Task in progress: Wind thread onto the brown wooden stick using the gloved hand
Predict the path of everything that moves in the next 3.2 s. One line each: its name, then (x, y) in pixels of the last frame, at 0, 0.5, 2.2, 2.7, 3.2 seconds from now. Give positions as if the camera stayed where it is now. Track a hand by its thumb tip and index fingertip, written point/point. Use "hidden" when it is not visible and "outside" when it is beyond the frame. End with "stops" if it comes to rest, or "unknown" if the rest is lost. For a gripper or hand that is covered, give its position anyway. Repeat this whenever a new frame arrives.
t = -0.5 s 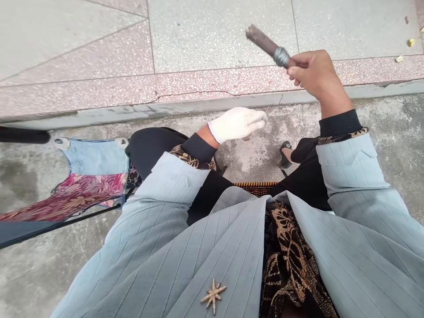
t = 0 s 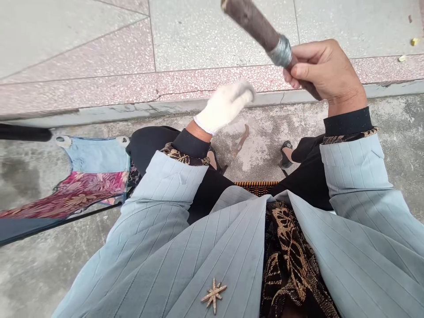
brown wooden stick wound with gray thread: (286, 57) (274, 121) (283, 49) (288, 43) (276, 121)
small curved piece of wood: (243, 138) (244, 147) hidden (241, 137) hidden
left hand: (251, 96)/(253, 103) (255, 107)/(255, 112) (264, 119)/(264, 123) (257, 105)/(257, 113) (240, 85)/(243, 96)
right hand: (287, 83)/(283, 83) (278, 121)/(276, 119) (282, 65)/(278, 66) (292, 60)/(291, 67) (276, 115)/(276, 113)

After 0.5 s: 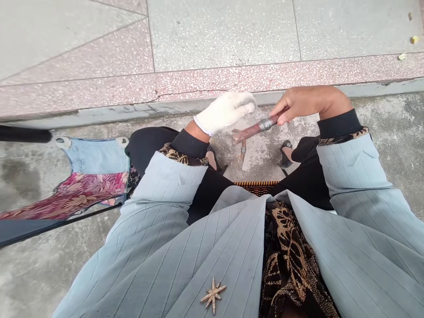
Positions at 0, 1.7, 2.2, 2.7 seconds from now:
brown wooden stick wound with gray thread: (273, 120) (282, 48) (287, 41) (275, 120)
small curved piece of wood: (243, 147) hidden (240, 137) hidden
left hand: (254, 106)/(255, 112) (263, 119)/(263, 122) (256, 105)/(257, 113) (239, 84)/(242, 95)
right hand: (277, 121)/(275, 118) (281, 64)/(277, 65) (290, 59)/(290, 66) (275, 115)/(275, 112)

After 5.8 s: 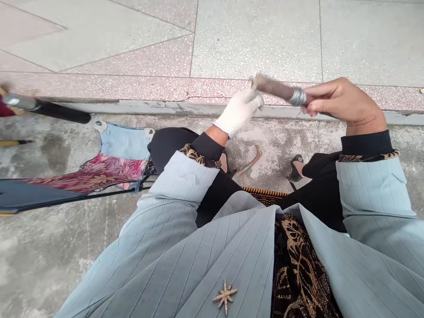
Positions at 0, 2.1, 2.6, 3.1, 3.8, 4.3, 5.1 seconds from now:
brown wooden stick wound with gray thread: (302, 98) hidden (308, 80) (289, 141) (291, 140) (303, 124) (302, 114)
small curved piece of wood: (252, 162) (259, 149) (256, 148) (252, 142) hidden hidden hidden
left hand: (262, 101)/(264, 113) (273, 116)/(272, 117) (277, 124)/(277, 128) (267, 110)/(268, 113) (272, 126)/(270, 128) (276, 143)/(273, 142) (280, 146)/(275, 151)

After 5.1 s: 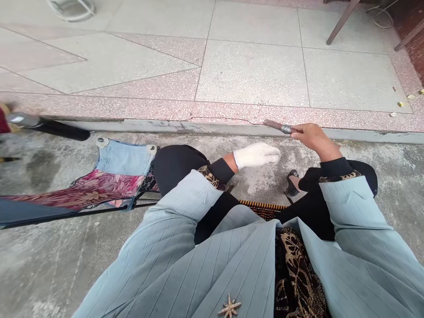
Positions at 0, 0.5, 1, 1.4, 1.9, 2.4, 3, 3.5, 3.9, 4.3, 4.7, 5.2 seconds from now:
brown wooden stick wound with gray thread: (295, 132) (296, 123) (295, 135) (301, 141) (292, 129) (301, 131) (280, 167) (299, 143) (297, 125) (280, 170) (298, 138) (296, 139)
small curved piece of wood: hidden (256, 173) (256, 171) (257, 171) hidden hidden (246, 175) (248, 172) (241, 177) (245, 172) (238, 184) (244, 183)
left hand: (277, 158)/(273, 164) (274, 149)/(272, 155) (274, 148)/(270, 154) (275, 158)/(270, 162) (278, 159)/(275, 163) (273, 150)/(271, 155) (264, 143)/(263, 148) (272, 154)/(270, 158) (274, 156)/(271, 160) (266, 152)/(266, 153) (273, 164)/(270, 167) (270, 153)/(268, 157)
right hand: (292, 136)/(290, 134) (294, 131)/(290, 133) (296, 145)/(289, 144) (294, 146)/(291, 146) (290, 135)/(287, 134) (299, 140)/(293, 141) (286, 168)/(283, 170) (292, 149)/(291, 150) (294, 134)/(291, 134) (283, 172)/(285, 174) (291, 139)/(292, 140) (295, 146)/(292, 147)

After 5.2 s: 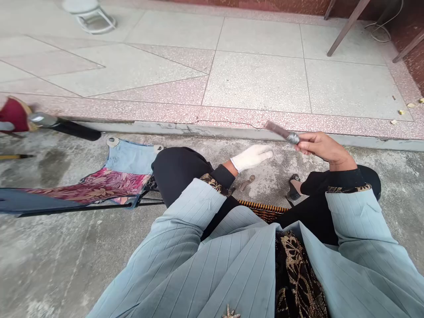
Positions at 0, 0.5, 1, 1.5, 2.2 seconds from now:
brown wooden stick wound with gray thread: (297, 140) (299, 162) (303, 128) (300, 142) (298, 157)
small curved piece of wood: (246, 183) (252, 178) (254, 177) (256, 175) (258, 173)
left hand: (272, 154)/(270, 159) (268, 152)/(266, 156) (274, 160)/(272, 163) (267, 146)/(266, 148) (273, 154)/(272, 156)
right hand: (296, 147)/(293, 148) (286, 161)/(288, 160) (301, 133)/(300, 137) unknown

